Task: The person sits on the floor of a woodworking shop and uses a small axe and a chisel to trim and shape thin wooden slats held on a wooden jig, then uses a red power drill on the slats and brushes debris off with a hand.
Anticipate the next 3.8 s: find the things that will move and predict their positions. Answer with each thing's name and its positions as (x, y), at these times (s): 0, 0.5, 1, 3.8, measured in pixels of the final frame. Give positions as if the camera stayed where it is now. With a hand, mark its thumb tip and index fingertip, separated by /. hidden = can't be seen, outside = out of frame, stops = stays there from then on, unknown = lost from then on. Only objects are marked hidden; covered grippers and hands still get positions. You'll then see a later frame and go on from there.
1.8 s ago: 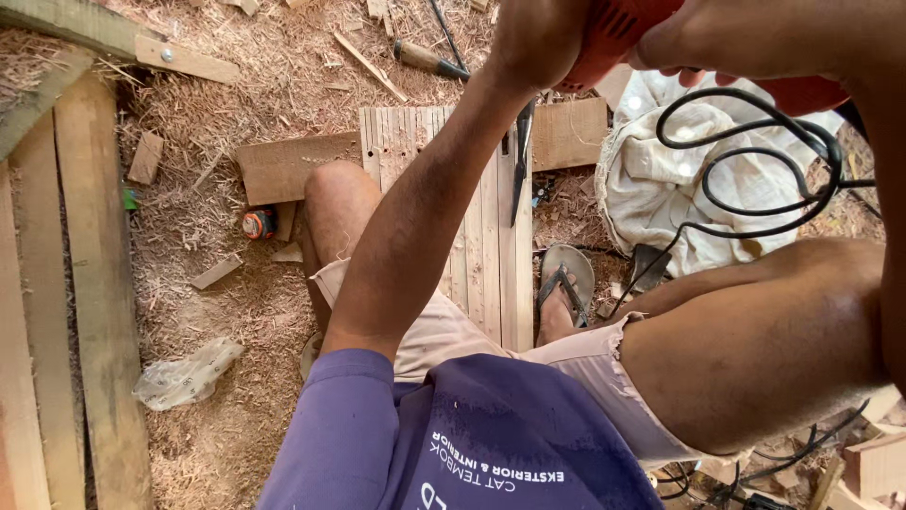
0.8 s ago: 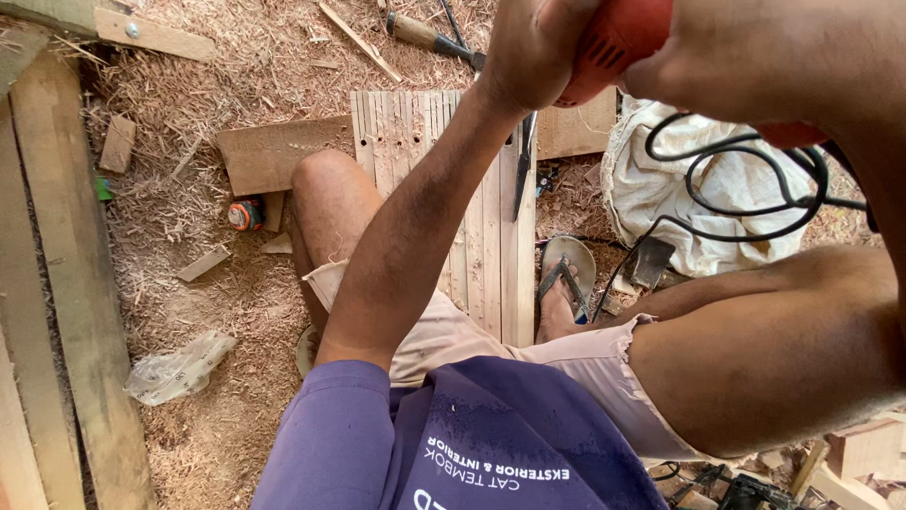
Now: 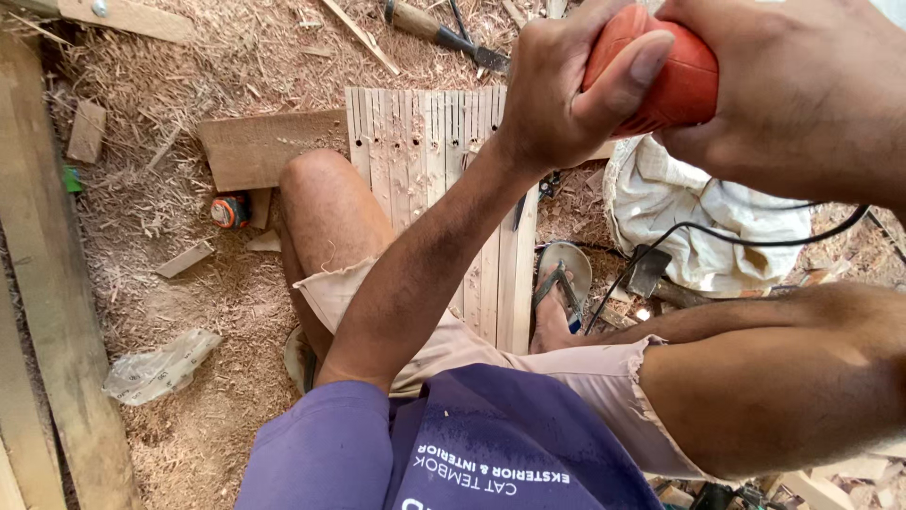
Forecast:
red power drill: (662, 78) (665, 75) (672, 65) (653, 51)
black power cord: (764, 238) (782, 232) (771, 219) (764, 199)
left hand: (668, 41)/(647, 34) (658, 37)/(654, 27) (669, 28)/(666, 13) (630, 3)/outside
right hand: (666, 131)/(672, 52) (663, 121)/(649, 49) (656, 119)/(655, 27) (667, 92)/(684, 59)

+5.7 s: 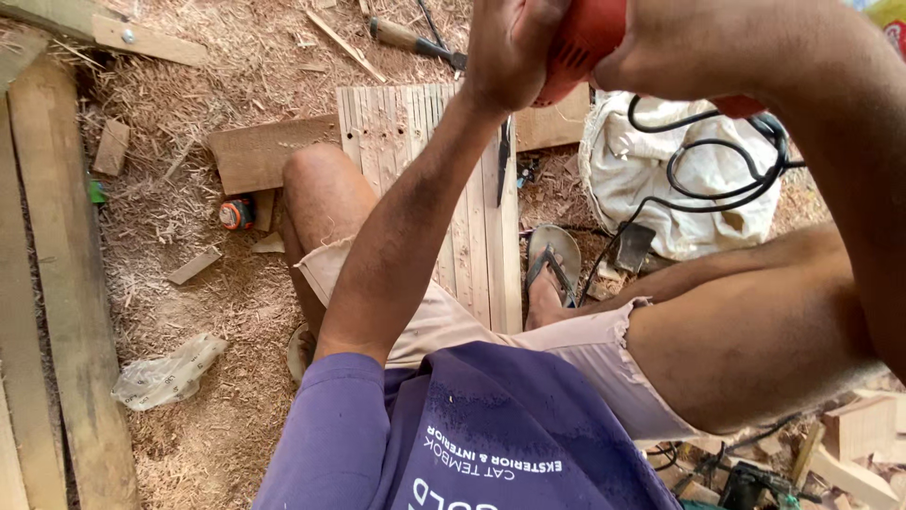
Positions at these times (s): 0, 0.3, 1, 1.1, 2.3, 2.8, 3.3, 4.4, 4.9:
red power drill: (595, 40) (584, 33) (562, 34) (567, 32) (563, 31) (590, 32) (586, 39) (568, 55) (602, 33)
black power cord: (715, 170) (702, 149) (681, 135) (679, 134) (701, 166) (721, 191) (695, 170) (696, 159) (726, 181)
right hand: (611, 77)/(634, 36) (586, 69)/(616, 48) (575, 68)/(552, 21) (583, 71)/(566, 24) (580, 73)/(573, 5) (599, 64)/(614, 36) (584, 79)/(595, 49) (578, 98)/(578, 51) (611, 85)/(614, 11)

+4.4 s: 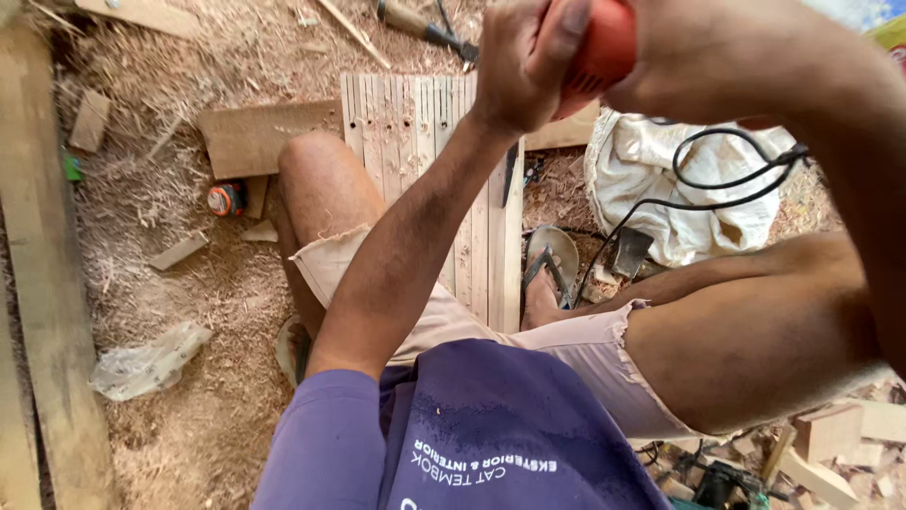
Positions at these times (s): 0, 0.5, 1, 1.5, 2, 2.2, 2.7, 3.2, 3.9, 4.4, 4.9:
red power drill: (602, 54) (641, 34) (623, 25) (607, 10) (623, 11) (604, 9) outside outside outside (608, 12) outside
black power cord: (725, 170) (753, 195) (734, 180) (742, 151) (753, 197) (731, 182) (753, 121) (744, 136) (765, 160) (749, 149) (738, 156)
left hand: (575, 10)/(586, 19) outside outside outside/(585, 4) outside outside outside outside outside outside outside
right hand: (608, 100)/(611, 50) (646, 89)/(656, 12) (624, 64)/outside (623, 56)/outside (637, 68)/outside (630, 54)/outside (621, 33)/outside (618, 37)/outside (648, 31)/outside (626, 58)/outside (620, 50)/outside

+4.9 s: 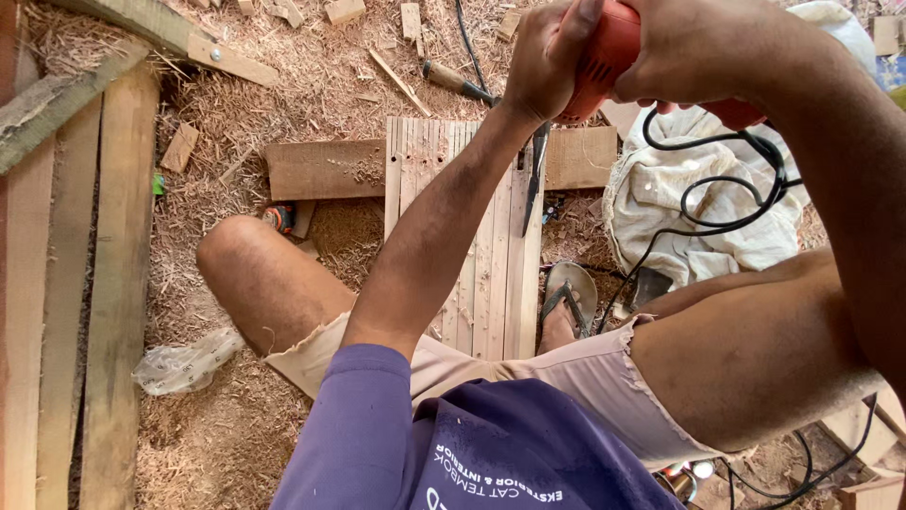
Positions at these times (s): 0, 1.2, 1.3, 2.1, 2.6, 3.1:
red power drill: (609, 57) (618, 86) (611, 82) (624, 75) (612, 84) (626, 77)
black power cord: (725, 187) (718, 199) (718, 194) (718, 195) (716, 203) (732, 191)
left hand: (589, 2)/(616, 29) (594, 42)/(611, 46) (585, 44)/(605, 49) (594, 38)/(612, 44) (591, 39)/(608, 50) (598, 38)/(611, 44)
right hand: (619, 98)/(624, 47) (629, 128)/(637, 80) (624, 124)/(629, 81) (629, 108)/(654, 82) (616, 123)/(611, 60) (638, 110)/(661, 75)

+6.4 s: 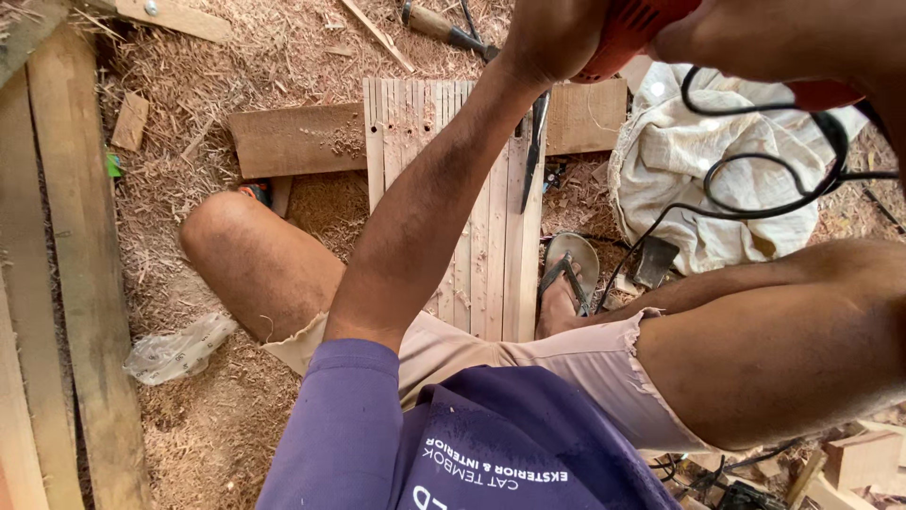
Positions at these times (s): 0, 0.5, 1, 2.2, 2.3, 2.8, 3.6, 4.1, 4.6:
red power drill: (651, 28) (648, 14) outside (732, 133) (726, 148) stops
black power cord: (764, 164) (749, 182) (809, 191) (631, 210) (628, 212) (628, 212) (628, 212) (728, 304) (732, 304)
right hand: (646, 57)/(655, 19) (638, 57)/outside outside (721, 155)/(723, 173) (712, 192)/(713, 204) (697, 363)/(696, 364) (635, 236)/(629, 239) (740, 280)/(733, 287) (741, 299)/(764, 300)

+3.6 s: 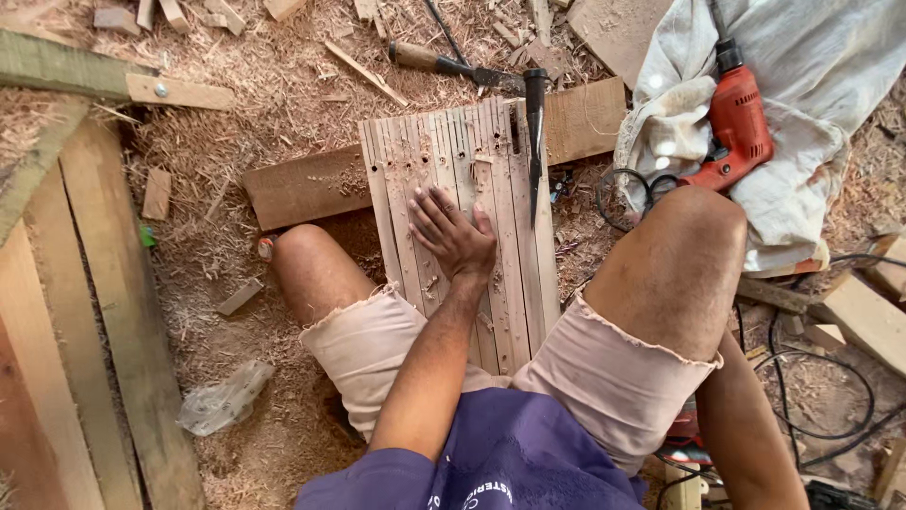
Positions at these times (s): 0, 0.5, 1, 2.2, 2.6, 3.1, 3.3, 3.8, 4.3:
long narrow chisel: (535, 142) (535, 142) (535, 142) (491, 95) (511, 72) (523, 77) (520, 91) (511, 83) (503, 73)
small axe: (764, 293) (764, 293) (764, 293) (849, 390) (765, 156) (748, 64) (741, 11) (595, 9) outside
black power cord: (637, 195) (770, 289) (773, 290) (701, 286) stops
left hand: (473, 207)/(428, 188) (472, 208)/(427, 188) (473, 211)/(428, 188) (517, 52)/(514, 52) (550, 44)/(532, 45) (562, 32)/(554, 51) (554, 54)/(548, 67) (568, 7)/(564, 25) outside
right hand: (657, 228)/(651, 231) (783, 259)/(776, 267) (787, 281)/(814, 278) (744, 410)/(748, 395) (699, 252)/(705, 219) (666, 160)/(684, 162) (665, 96)/(678, 106) (595, 105)/(624, 83) (567, 51)/outside

